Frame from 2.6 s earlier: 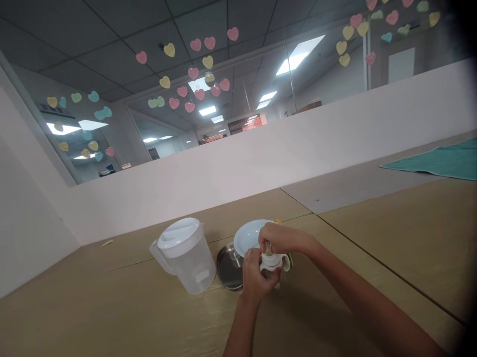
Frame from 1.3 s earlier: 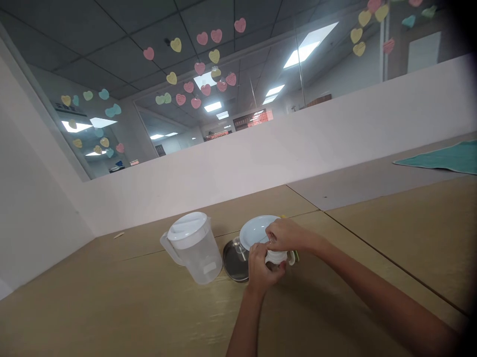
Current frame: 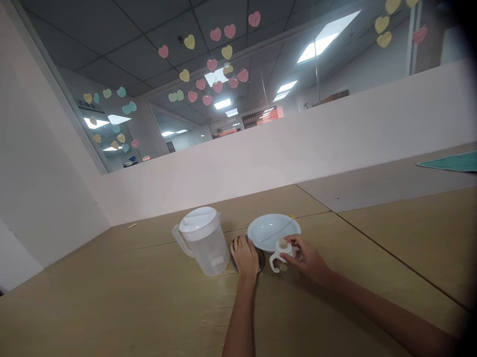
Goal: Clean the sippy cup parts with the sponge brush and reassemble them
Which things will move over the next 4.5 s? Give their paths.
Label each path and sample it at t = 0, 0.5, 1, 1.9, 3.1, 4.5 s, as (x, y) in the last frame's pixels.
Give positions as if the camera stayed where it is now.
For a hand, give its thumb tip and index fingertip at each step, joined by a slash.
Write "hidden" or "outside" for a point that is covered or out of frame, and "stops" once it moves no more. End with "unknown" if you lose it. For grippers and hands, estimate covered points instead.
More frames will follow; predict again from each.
clear dome cap: (245, 241) (244, 241) (268, 232) (281, 241) (287, 240) (292, 231)
left hand: (249, 240)/(246, 232) (248, 247)/(240, 233) (271, 243)/(260, 231) (284, 248)/(278, 236) (295, 260)/(275, 232) (303, 265)/(282, 234)
right hand: (284, 253)/(286, 244) (284, 253)/(285, 244) (283, 252)/(285, 243) (286, 253)/(284, 233) (287, 250)/(289, 234) (295, 232)/(287, 222)

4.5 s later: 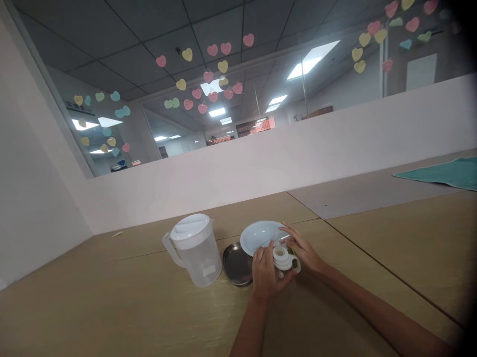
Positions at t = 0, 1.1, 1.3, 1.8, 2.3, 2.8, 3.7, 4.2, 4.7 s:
white screw collar: (281, 255) (280, 255) (281, 254) (281, 255) (288, 241) (304, 223) (283, 234) stops
clear dome cap: (284, 238) (258, 241) stops
clear silicone nipple: (280, 251) (279, 251) (281, 248) (280, 247) (293, 237) (312, 222) (290, 232) (292, 230) (295, 234)
right hand: (287, 239)/(279, 230) (280, 261)/(273, 236) (288, 255)/(276, 228) (290, 261)/(275, 233) (289, 251)/(280, 235) (303, 221)/(302, 216) (282, 233)/(277, 228) (284, 234)/(283, 228) (285, 237)/(291, 233)

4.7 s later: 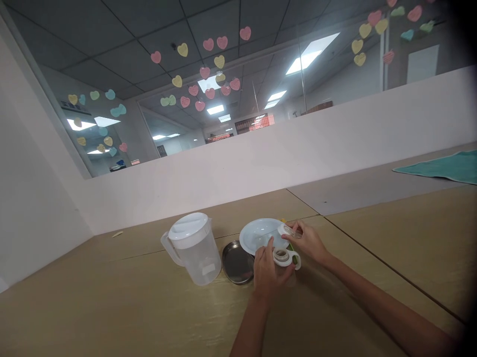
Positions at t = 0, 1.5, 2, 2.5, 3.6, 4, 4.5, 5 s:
translucent lidded pitcher: (195, 248) (208, 240) (219, 241) (221, 241) (243, 236) (235, 234) (202, 239) (198, 244)
white screw collar: (285, 231) (273, 243) stops
left hand: (293, 265)/(273, 238) (223, 246)/(193, 244) (231, 247)/(216, 235) (233, 248)/(219, 235) (245, 252)/(230, 242) (240, 249)/(222, 242) (223, 244)/(187, 254) (219, 246)/(184, 258)
right hand: (284, 235)/(290, 231) (286, 242)/(284, 251) stops

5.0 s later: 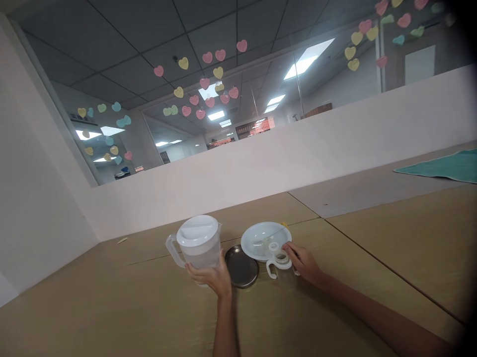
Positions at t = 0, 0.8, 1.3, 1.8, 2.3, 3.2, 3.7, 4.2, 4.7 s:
yellow sponge brush with green handle: (285, 224) (285, 224) (285, 224) (288, 230) (293, 203) (270, 227) (271, 238) (276, 224) (271, 236)
clear straw with white weight: hidden hidden hidden (252, 247) (248, 243) (246, 243) (235, 243) (237, 248) hidden
left hand: (221, 250)/(187, 262) (259, 245)/(260, 241) (263, 250)/(263, 249) (256, 243)/(255, 243) (251, 242)/(253, 241) (250, 242)/(251, 239) (232, 241)/(230, 239) (238, 247)/(237, 248) (242, 247)/(243, 246)
right hand: (285, 247)/(286, 257) (297, 243)/(301, 251) (291, 248)/(298, 256) (304, 244)/(306, 251) (310, 224)/(305, 226) (291, 231)/(291, 235) (290, 236)/(292, 240) (298, 233)/(297, 230) (289, 240)/(284, 241)

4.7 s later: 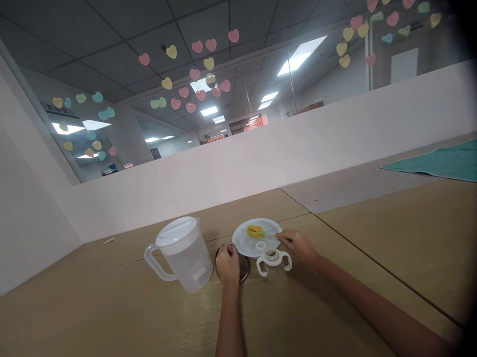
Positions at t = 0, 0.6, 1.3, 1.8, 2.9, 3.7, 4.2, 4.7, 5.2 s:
yellow sponge brush with green handle: (262, 233) (258, 235) (260, 233) (256, 240) (272, 223) (270, 228) (269, 224) (272, 225) (275, 236)
clear dome cap: (249, 241) (243, 247) (244, 239) (241, 245) (227, 244) (222, 253) stops
clear silicone nipple: hidden hidden hidden hidden hidden (247, 246) (239, 245) (230, 256) hidden
left hand: (233, 246)/(234, 244) (247, 246)/(247, 246) (249, 243)/(243, 232) (241, 240)/(231, 230) (232, 248)/(234, 239) (251, 243)/(250, 236) (242, 243)/(236, 238) (227, 261)/(231, 252) (229, 260)/(233, 258)
right hand: (280, 237)/(274, 238) (277, 234)/(274, 234) (285, 224)/(286, 221) (282, 230)/(280, 230) (293, 219)/(294, 219) (297, 223)/(298, 222) (295, 223)/(296, 221) (298, 223)/(298, 222) (300, 225)/(300, 224)

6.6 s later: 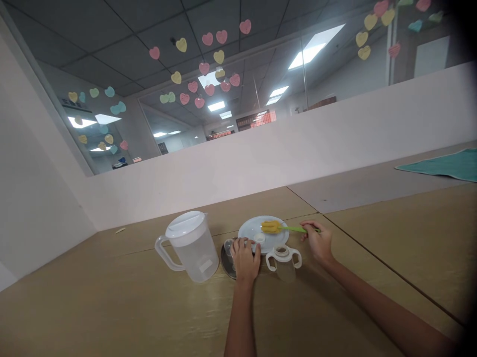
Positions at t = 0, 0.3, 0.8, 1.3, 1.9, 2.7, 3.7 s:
yellow sponge brush with green handle: (279, 228) (274, 236) (270, 238) (272, 233) (267, 232) (277, 230) (276, 220)
white screw collar: (259, 238) (257, 240) (254, 244) (252, 240) (247, 239) (226, 249) hidden
left hand: (257, 244)/(256, 244) (257, 245)/(257, 246) (260, 244)/(258, 243) (260, 243)/(255, 244) (251, 239)/(250, 237) (231, 249)/(221, 242) (258, 259)/(253, 243)
right hand: (304, 225)/(301, 225) (292, 235)/(286, 238) (292, 232)/(286, 232) (296, 227)/(292, 228) (295, 227)/(293, 227) (306, 223)/(304, 221) (306, 218)/(306, 214)

